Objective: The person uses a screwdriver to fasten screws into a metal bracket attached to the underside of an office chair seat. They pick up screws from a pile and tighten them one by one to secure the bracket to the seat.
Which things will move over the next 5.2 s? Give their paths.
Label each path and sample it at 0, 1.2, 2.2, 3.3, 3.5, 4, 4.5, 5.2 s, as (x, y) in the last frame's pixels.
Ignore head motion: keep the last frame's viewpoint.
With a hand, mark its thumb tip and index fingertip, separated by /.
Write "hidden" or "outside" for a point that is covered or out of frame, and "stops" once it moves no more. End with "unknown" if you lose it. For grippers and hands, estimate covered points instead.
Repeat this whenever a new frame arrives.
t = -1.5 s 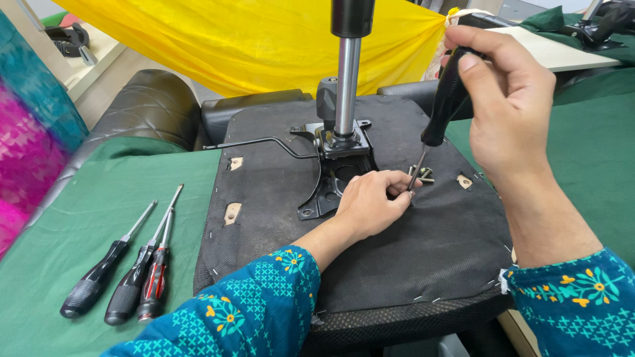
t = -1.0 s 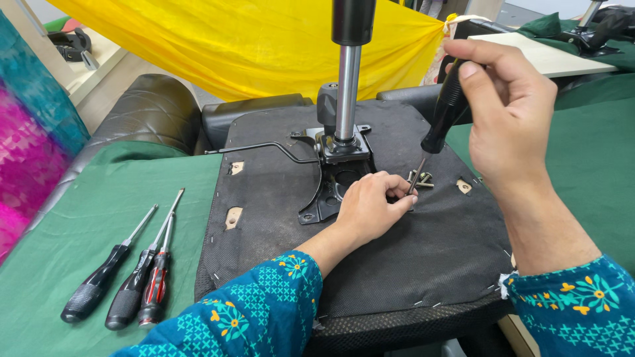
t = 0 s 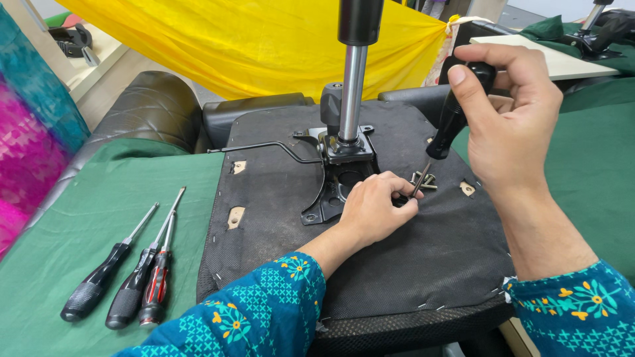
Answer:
left hand: (414, 205)/(417, 198) (416, 202)/(408, 196) (422, 203)/(405, 195) (412, 204)/(410, 198) (419, 204)/(402, 197) (413, 205)/(413, 199) (412, 205)/(409, 199) (414, 206)/(406, 198)
right hand: (459, 71)/(468, 57) (478, 66)/(471, 49) (465, 79)/(468, 62) (472, 73)/(457, 51) (452, 79)/(454, 61) (456, 81)/(463, 63) (473, 67)/(472, 55) (464, 76)/(470, 60)

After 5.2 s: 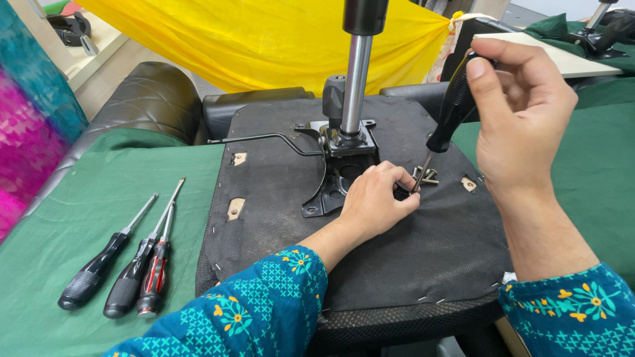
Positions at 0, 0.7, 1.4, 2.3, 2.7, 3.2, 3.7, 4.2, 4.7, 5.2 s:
left hand: (416, 199)/(409, 191) (417, 199)/(415, 192) (420, 206)/(410, 177) (419, 205)/(402, 197) (413, 202)/(405, 194) (415, 202)/(405, 194) (420, 205)/(403, 196) (415, 202)/(405, 193) stops
right hand: (475, 66)/(482, 49) (487, 61)/(493, 45) (475, 69)/(482, 52) (469, 65)/(466, 41) (484, 64)/(471, 49) (466, 56)/(461, 42) (470, 57)/(467, 44) (468, 67)/(470, 51) stops

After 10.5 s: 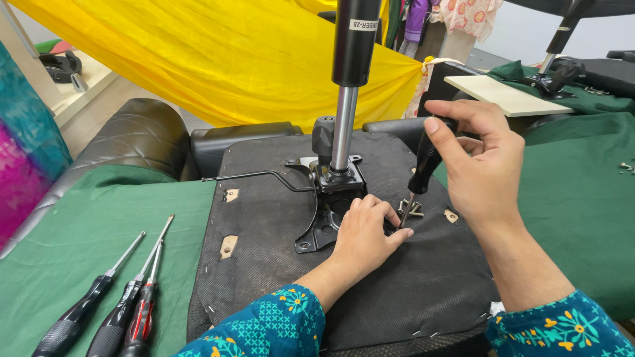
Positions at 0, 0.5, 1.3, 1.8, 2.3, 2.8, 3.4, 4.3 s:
left hand: (409, 236)/(393, 228) (401, 235)/(399, 230) (407, 232)/(395, 224) (401, 233)/(395, 228) (402, 231)/(396, 227) (407, 229)/(395, 225) (408, 228)/(397, 226) (401, 235)/(399, 210)
right hand: (431, 120)/(432, 102) (440, 122)/(442, 109) (442, 120)/(439, 107) (436, 121)/(437, 105) (434, 122)/(432, 104) (433, 128)/(434, 113) (451, 123)/(440, 107) (444, 119)/(437, 103)

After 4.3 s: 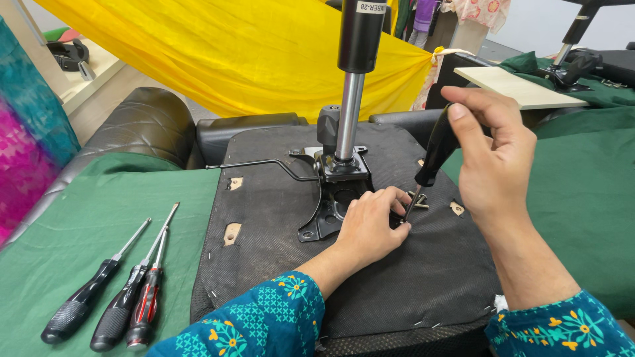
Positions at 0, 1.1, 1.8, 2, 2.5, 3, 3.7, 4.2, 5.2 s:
left hand: (407, 228)/(406, 202) (418, 239)/(403, 200) (419, 239)/(405, 202) (419, 238)/(403, 201) (409, 231)/(404, 205) (410, 230)/(402, 208) (409, 228)/(398, 215) stops
right hand: (456, 109)/(449, 92) (446, 109)/(443, 86) (442, 113)/(442, 96) (460, 110)/(449, 91) (457, 110)/(446, 93) (445, 111)/(446, 91) (463, 102)/(449, 86) stops

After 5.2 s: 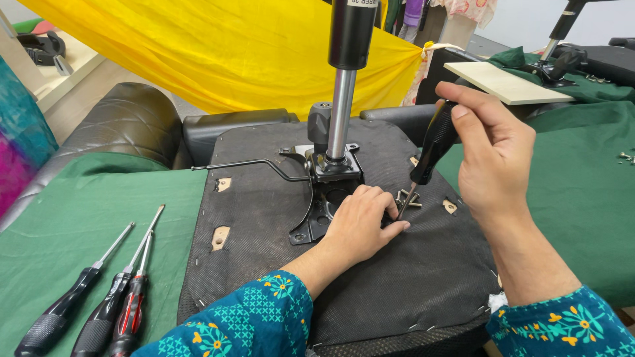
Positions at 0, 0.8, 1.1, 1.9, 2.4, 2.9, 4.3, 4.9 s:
right hand: (456, 105)/(443, 86) (445, 106)/(444, 90) (441, 110)/(439, 93) (453, 109)/(437, 94) (454, 113)/(443, 96) (452, 113)/(437, 96) (456, 107)/(445, 93) (459, 115)/(441, 96)

